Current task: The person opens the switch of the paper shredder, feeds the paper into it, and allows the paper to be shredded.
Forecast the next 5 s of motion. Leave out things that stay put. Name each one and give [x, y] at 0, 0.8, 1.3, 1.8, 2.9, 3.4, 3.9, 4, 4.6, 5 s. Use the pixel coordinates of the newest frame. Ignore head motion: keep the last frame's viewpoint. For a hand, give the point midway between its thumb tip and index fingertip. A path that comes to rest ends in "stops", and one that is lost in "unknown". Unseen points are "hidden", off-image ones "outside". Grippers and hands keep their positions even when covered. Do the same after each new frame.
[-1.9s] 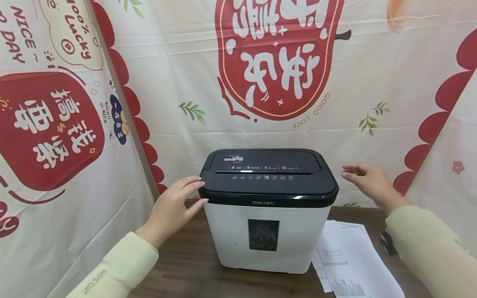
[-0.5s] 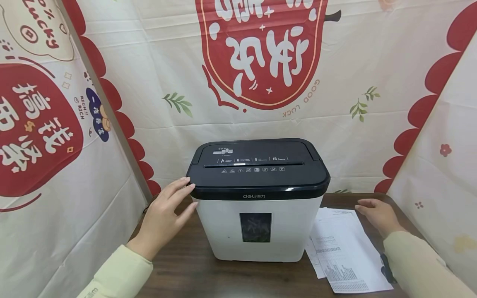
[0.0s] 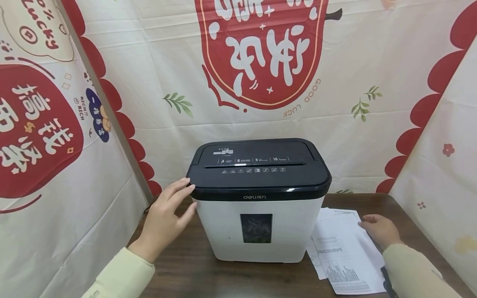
right hand: [370, 220] [365, 239] [365, 243] unknown

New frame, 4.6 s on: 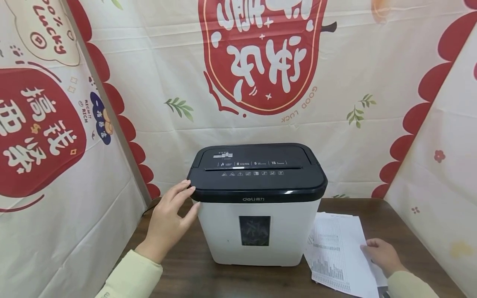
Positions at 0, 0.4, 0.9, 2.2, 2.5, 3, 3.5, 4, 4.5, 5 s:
paper sheet with printed table: [339, 254] [341, 253] [347, 252] [359, 241] [361, 236] [366, 226] [375, 213] [384, 201] [393, 191] [391, 179]
left hand: [203, 196] [203, 196] [203, 196] [204, 196] [204, 196] [206, 195] [212, 194] [221, 189] [232, 181] [249, 171]
right hand: [372, 247] [375, 243] [381, 243] [394, 231] [397, 224] [408, 215] [421, 205] [429, 196] [446, 184] [448, 172]

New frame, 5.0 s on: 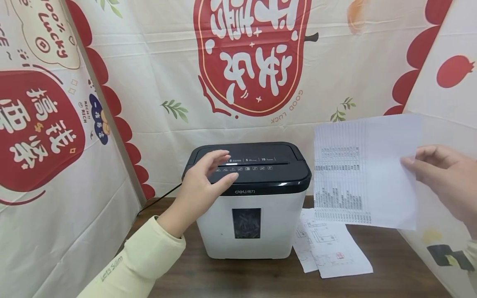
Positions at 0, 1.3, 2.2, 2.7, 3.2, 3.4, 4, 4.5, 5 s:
paper sheet with printed table: [365, 171] [293, 154] [259, 144] [251, 130] [246, 124] [244, 124] [244, 122] [244, 123] [244, 127]
left hand: [241, 164] [251, 147] [235, 136] [229, 121] [226, 114] [225, 113] [227, 112] [227, 113] [227, 119]
right hand: [410, 163] [331, 140] [296, 130] [289, 121] [283, 119] [282, 119] [280, 119] [278, 120] [277, 124]

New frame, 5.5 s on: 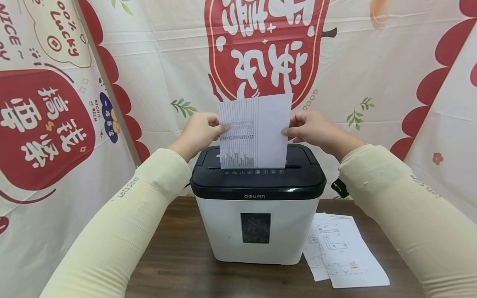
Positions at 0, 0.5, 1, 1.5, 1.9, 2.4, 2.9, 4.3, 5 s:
paper sheet with printed table: [255, 133] [255, 137] [253, 144] [254, 152] [254, 158] [254, 164] hidden hidden hidden
left hand: [237, 129] [238, 137] [237, 143] [234, 151] [235, 157] [234, 158] [229, 157] [207, 176] [205, 186]
right hand: [290, 133] [290, 139] [288, 143] [288, 148] [288, 154] [288, 155] [296, 152] [339, 161] [351, 179]

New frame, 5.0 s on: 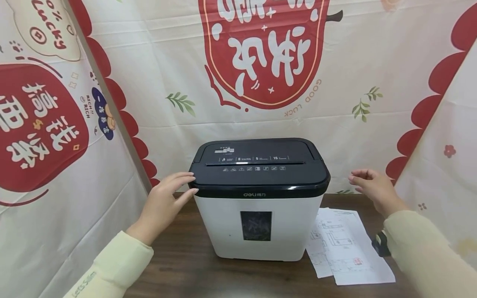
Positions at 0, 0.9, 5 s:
right hand: [357, 174] [377, 210] [395, 241]

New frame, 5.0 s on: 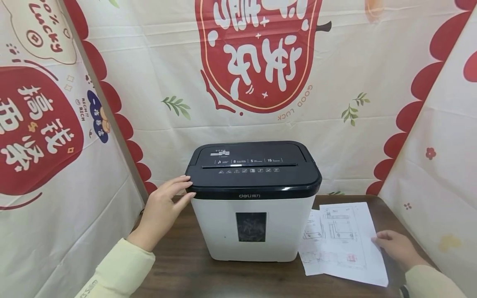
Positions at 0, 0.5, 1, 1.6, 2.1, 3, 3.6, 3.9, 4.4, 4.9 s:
paper sheet with technical drawing and red stamp: [352, 243] [353, 231] [358, 212] [367, 194] [376, 178] [386, 147] [389, 123] [379, 115] [335, 118] [296, 124]
left hand: [200, 190] [201, 191] [201, 191] [201, 193] [201, 191] [204, 180] [215, 168] [218, 163] [227, 149] [235, 133]
right hand: [383, 239] [386, 226] [396, 210] [408, 196] [420, 184] [434, 148] [441, 126] [430, 121] [384, 123] [340, 125]

